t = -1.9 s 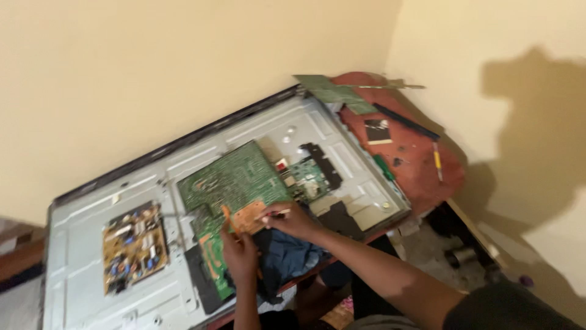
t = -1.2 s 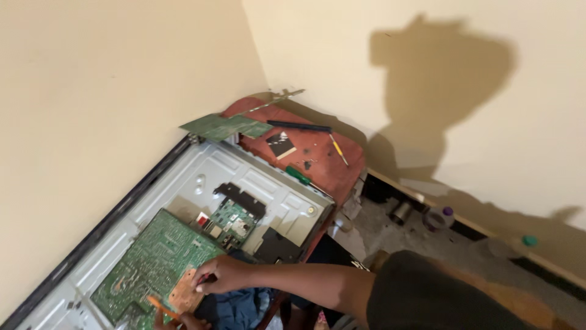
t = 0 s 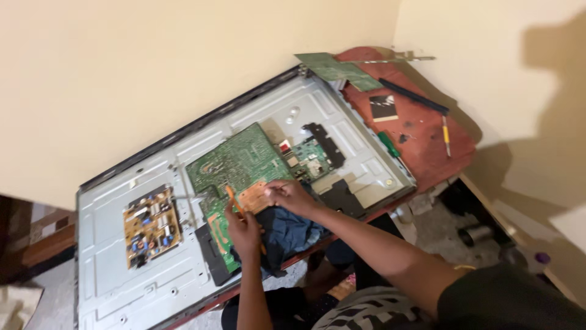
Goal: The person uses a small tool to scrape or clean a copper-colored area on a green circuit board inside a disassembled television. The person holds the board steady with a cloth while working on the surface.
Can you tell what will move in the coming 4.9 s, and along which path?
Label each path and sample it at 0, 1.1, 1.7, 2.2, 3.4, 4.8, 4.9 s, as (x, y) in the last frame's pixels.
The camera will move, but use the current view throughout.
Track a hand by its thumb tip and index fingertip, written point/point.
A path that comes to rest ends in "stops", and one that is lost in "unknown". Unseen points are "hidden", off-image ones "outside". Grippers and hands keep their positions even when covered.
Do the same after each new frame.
small red and black scraping tool: (274, 190) hidden hidden hidden (279, 201) (277, 203) (275, 206)
right hand: (269, 190)/(265, 189) outside/(573, 228) outside (519, 192)/(480, 143) (270, 204)/(272, 200) (268, 211)/(268, 198) (267, 211)/(266, 199)

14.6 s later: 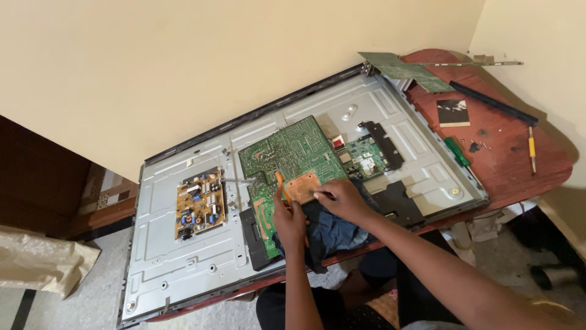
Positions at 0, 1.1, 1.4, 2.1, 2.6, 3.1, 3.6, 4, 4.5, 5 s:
small red and black scraping tool: (324, 193) (328, 187) (331, 188) (329, 190) (314, 194) (317, 190) (316, 184) (322, 180) (324, 195) (321, 181)
right hand: (315, 196)/(316, 192) (326, 187)/(325, 185) (329, 183)/(331, 183) (326, 187)/(329, 187) (315, 202)/(315, 199) (318, 197)/(314, 191) (327, 193)/(315, 182) (326, 185)/(324, 175) (316, 197)/(318, 192) (327, 184)/(327, 178)

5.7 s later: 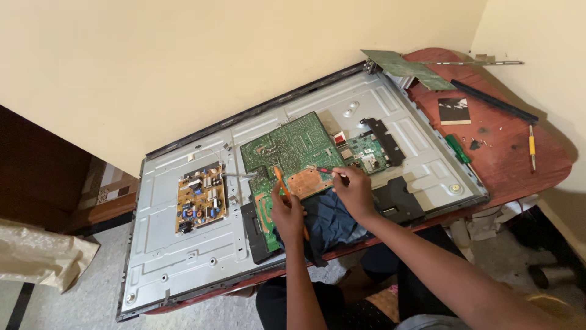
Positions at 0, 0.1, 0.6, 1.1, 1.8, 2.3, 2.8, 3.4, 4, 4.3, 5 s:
small red and black scraping tool: (329, 171) (327, 172) (327, 173) (325, 173) (322, 163) (310, 156) (316, 157) (322, 159) (300, 157) stops
right hand: (335, 175)/(333, 171) (334, 175)/(332, 172) (333, 177)/(331, 172) (330, 177)/(329, 174) (319, 165)/(328, 168) (312, 155)/(317, 154) (301, 152)/(304, 150) (322, 161)/(329, 162) (298, 147)/(298, 146) (300, 154)/(296, 146) (301, 152)/(301, 149)

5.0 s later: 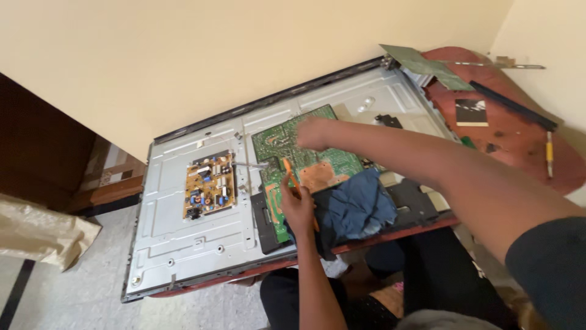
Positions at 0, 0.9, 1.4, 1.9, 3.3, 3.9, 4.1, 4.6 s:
small red and black scraping tool: (317, 152) hidden hidden hidden hidden hidden hidden (349, 143)
right hand: (315, 146)/(315, 143) (348, 134)/(343, 133) (343, 149)/(343, 148) (347, 142)/(350, 143) (339, 146)/(339, 147) (343, 151)/(344, 144) (347, 152)/(349, 144) (363, 153)/(350, 144)

